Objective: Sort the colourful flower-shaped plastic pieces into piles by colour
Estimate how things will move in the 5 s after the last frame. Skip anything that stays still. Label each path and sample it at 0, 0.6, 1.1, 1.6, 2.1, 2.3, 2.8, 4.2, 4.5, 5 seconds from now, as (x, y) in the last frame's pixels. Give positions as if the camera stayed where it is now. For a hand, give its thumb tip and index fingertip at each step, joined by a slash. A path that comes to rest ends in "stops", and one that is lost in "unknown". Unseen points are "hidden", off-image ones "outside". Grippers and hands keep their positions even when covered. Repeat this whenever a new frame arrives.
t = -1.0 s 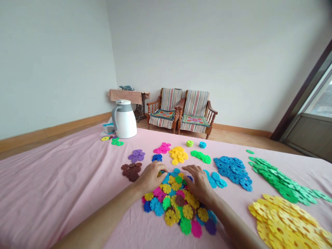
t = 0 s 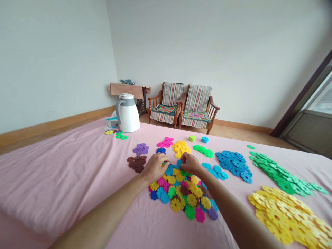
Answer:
light blue flower piece: (179, 163) (206, 166) (205, 166) hidden hidden hidden hidden hidden hidden hidden
light blue flower piece: hidden (176, 168) (176, 166) (187, 159) (204, 165) (204, 165) (204, 165) (204, 165) (204, 165) hidden
light blue flower piece: hidden hidden hidden hidden hidden hidden hidden (172, 167) (172, 167) (209, 164)
left hand: (169, 162)/(172, 164) (168, 161)/(170, 163) (166, 161)/(168, 162) (165, 160)/(168, 162) (164, 160)/(167, 161) (164, 159)/(167, 160) (165, 160)/(167, 161) (163, 156)/(166, 155) stops
right hand: (184, 165)/(181, 161) (207, 164)/(204, 162) (178, 168)/(176, 164) (190, 158)/(188, 161) (181, 168)/(177, 166) (172, 174)/(165, 169) (168, 175)/(169, 173) (173, 168)/(170, 164) (173, 169)/(171, 167) (213, 161)/(211, 162)

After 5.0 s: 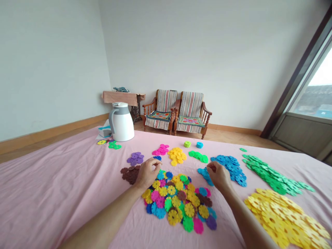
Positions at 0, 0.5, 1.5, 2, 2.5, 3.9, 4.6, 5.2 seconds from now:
green flower piece: (183, 178) (183, 178) (183, 178) (183, 178) hidden (182, 170) (199, 155) (199, 155)
left hand: (160, 165)/(163, 165) (156, 161)/(159, 161) (157, 164)/(161, 163) (154, 171)/(163, 169) (163, 177)/(168, 176) (166, 167)/(168, 171) (166, 172)/(169, 173) (165, 170)/(169, 170)
right hand: (209, 167)/(207, 167) (170, 179)/(160, 176) (205, 166)/(202, 166) (189, 171)/(185, 170) (183, 175)/(179, 175) (186, 172)/(184, 173) (188, 169)/(186, 175) (190, 168)/(187, 171)

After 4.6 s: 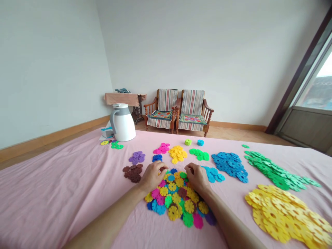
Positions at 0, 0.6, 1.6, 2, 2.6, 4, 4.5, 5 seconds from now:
dark blue flower piece: (174, 171) (174, 171) (158, 157) stops
brown flower piece: (182, 192) (182, 192) (182, 192) (182, 192) (183, 192) (174, 173) (138, 170) (135, 170)
left hand: (166, 169)/(169, 171) (166, 168)/(169, 168) (156, 155)/(157, 154) (162, 158)/(163, 157) (187, 201)/(191, 195) (178, 177)/(181, 179) (142, 168)/(144, 170) (165, 181)/(173, 183)

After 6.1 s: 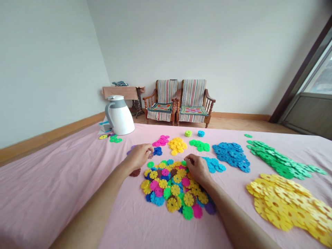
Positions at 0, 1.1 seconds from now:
brown flower piece: (148, 153) (137, 161)
left hand: (149, 153)/(153, 156) (162, 176)/(162, 171)

